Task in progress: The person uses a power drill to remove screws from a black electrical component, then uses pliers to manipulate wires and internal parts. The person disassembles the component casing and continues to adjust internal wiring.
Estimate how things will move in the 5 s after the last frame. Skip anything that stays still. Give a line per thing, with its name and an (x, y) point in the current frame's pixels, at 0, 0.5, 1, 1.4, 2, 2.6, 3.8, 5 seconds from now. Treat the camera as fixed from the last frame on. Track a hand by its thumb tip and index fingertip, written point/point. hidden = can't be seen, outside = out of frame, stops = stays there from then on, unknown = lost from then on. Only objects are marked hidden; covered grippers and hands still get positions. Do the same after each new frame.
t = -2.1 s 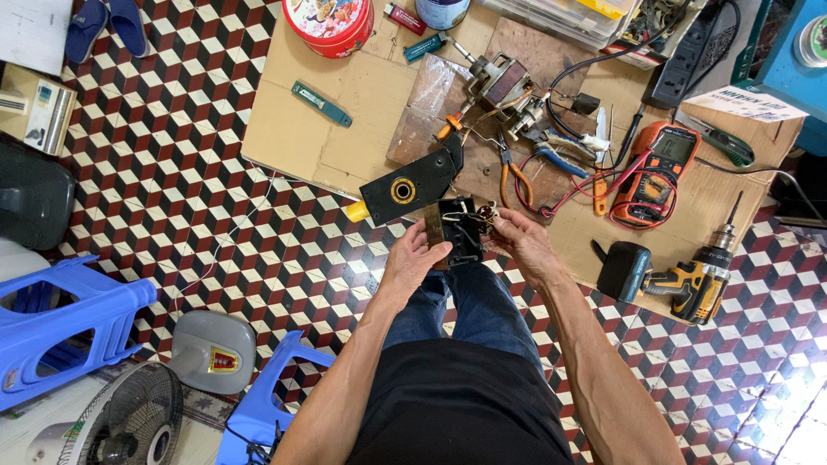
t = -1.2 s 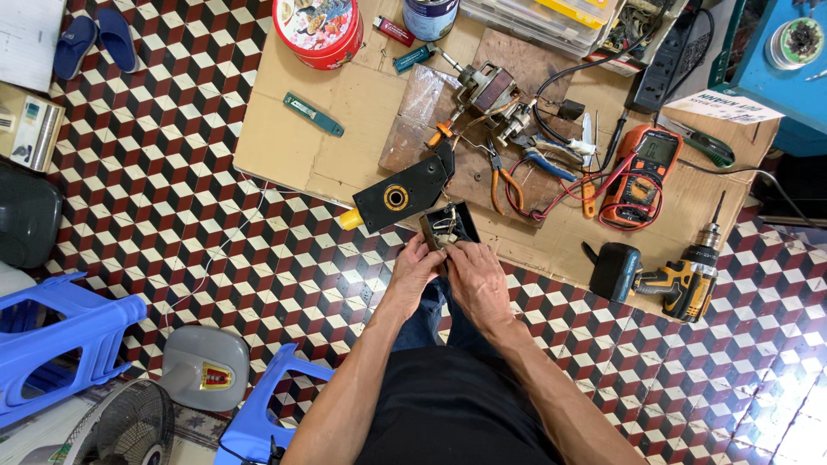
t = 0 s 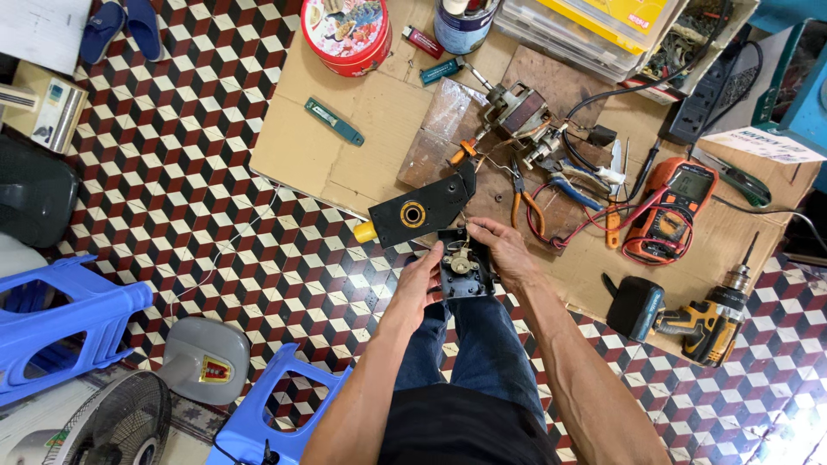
black plastic switch casing: (464, 266) (440, 276) (445, 283) (456, 283) (450, 277) (446, 279) (456, 263) (452, 267)
white rotary switch with wires: (461, 262) (469, 253) (475, 258) (484, 249) stops
left hand: (440, 246)/(453, 256) (425, 270)/(414, 258) (424, 280)/(421, 274) (439, 268)/(458, 274) (445, 271)/(457, 267) (436, 268)/(466, 273) (442, 251)/(462, 259) (434, 246)/(459, 251)
right hand: (471, 227)/(464, 224) (492, 206)/(468, 217) (494, 258)/(478, 271) (493, 290)/(480, 316) (488, 301)/(476, 304) (472, 303)/(481, 324) (489, 274)/(484, 307) (472, 271)/(483, 272)

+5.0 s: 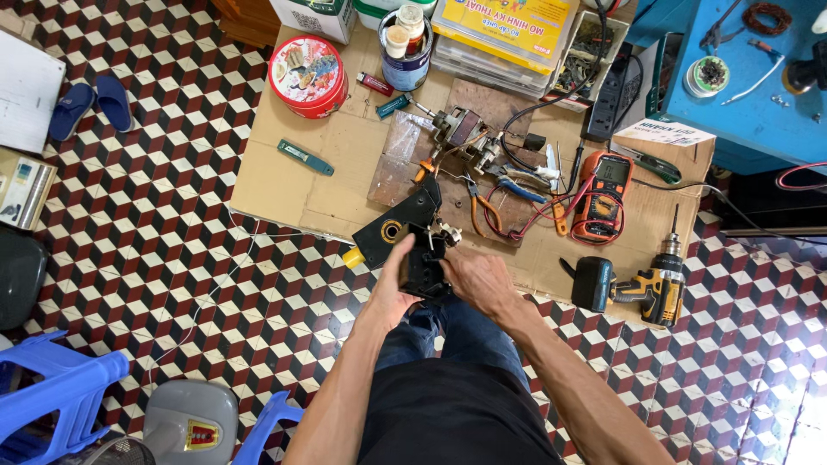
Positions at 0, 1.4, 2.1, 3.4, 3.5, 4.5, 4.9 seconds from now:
black plastic switch casing: (426, 262) (424, 259) (431, 256) (403, 256) (405, 252) (345, 185) (344, 145)
left hand: (407, 241)/(430, 247) (421, 248)/(433, 248) (430, 251)/(435, 250) (368, 247)/(399, 242) (369, 248)/(397, 242) (328, 187)/(321, 181) (327, 134)/(321, 128)
right hand: (444, 265)/(455, 266) (430, 261)/(439, 245) (435, 262)/(441, 250) (477, 256)/(483, 244) (474, 256)/(474, 247) (490, 251)/(489, 249) (496, 258)/(495, 260)

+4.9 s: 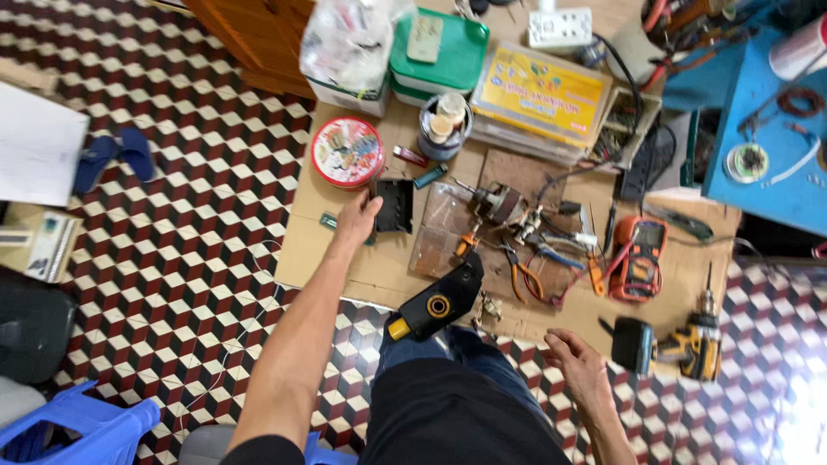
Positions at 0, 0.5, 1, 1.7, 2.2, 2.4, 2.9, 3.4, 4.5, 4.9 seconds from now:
black plastic switch casing: (393, 205) (423, 217) stops
black fan neck bracket with yellow end: (439, 304) (468, 306) (466, 331) (465, 324) stops
left hand: (380, 199)/(372, 189) (483, 337)/(464, 273) (475, 337)/(463, 287) (470, 312)/(467, 289) (471, 313)/(469, 288) (469, 316)/(469, 290) (469, 319)/(470, 290) (465, 317)/(466, 287) (466, 316)/(465, 288) (471, 311)/(467, 286)
right hand: (553, 336)/(548, 334) (525, 368)/(529, 363) (530, 326)/(528, 323) (498, 306)/(493, 310) (503, 307)/(501, 306) (505, 312)/(504, 302) (503, 320)/(511, 312) (509, 316)/(508, 310) (504, 301)/(499, 310) (502, 305)/(498, 307)

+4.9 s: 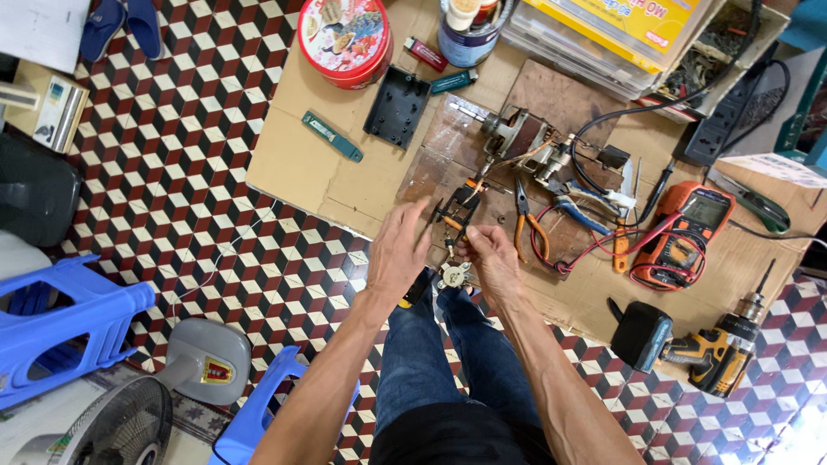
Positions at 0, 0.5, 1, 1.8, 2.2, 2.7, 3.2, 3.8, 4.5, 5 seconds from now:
left hand: (426, 231)/(424, 201) (452, 226)/(453, 225) (460, 237)/(458, 228) (464, 236)/(461, 228) (464, 236)/(461, 227) (464, 235)/(460, 226) (463, 231)/(462, 222) (462, 232)/(468, 225) (462, 232)/(465, 226) (456, 233)/(458, 224)
right hand: (470, 228)/(470, 231) (478, 226)/(472, 239) (476, 235)/(469, 239) (484, 240)/(475, 242) (486, 235)/(475, 240) (479, 242)/(484, 241) (483, 235)/(476, 239) (479, 227)/(473, 242) (473, 245)/(483, 237) (474, 230)/(466, 238)

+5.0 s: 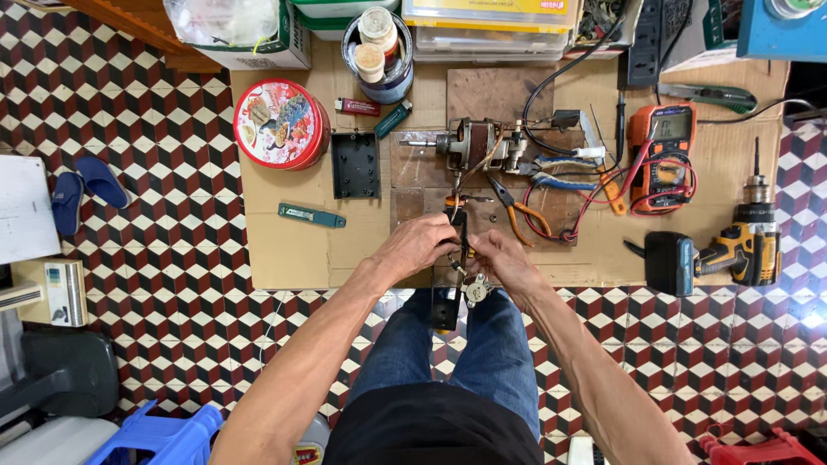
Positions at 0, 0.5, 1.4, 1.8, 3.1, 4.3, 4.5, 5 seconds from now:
orange-handled needle-nose pliers: (517, 209) (517, 209) (531, 232) (507, 294) (479, 265) (458, 274) (463, 259) (463, 245)
right hand: (472, 238)/(468, 247) (475, 256)/(479, 236) (535, 225)/(537, 224) (496, 299)/(502, 320) (480, 280)/(485, 305) (467, 275)/(476, 273) (461, 269)/(473, 293) (475, 268)/(486, 278)

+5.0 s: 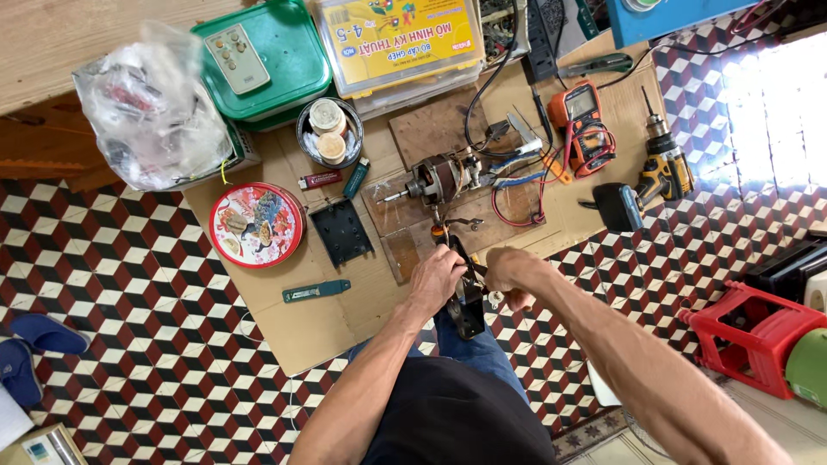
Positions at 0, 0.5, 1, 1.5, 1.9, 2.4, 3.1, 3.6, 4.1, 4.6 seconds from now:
orange-handled needle-nose pliers: (486, 271) (494, 273) (528, 280) (543, 218) stops
left hand: (465, 268)/(460, 264) (467, 271)/(464, 267) (462, 274)/(454, 270) (463, 318)/(435, 283) (483, 313)/(420, 291) (475, 318)/(434, 281) (474, 322)/(425, 283) (474, 318)/(447, 277) (482, 316)/(449, 276) (481, 313)/(450, 271)
right hand: (497, 285)/(508, 289) (500, 289)/(506, 293) (515, 289)/(530, 298) (475, 259)/(474, 255) (459, 268)/(461, 277) (472, 287)/(470, 277) (458, 275)/(464, 291) (461, 261)/(462, 277) (470, 276)/(475, 258) (466, 272)/(470, 278)

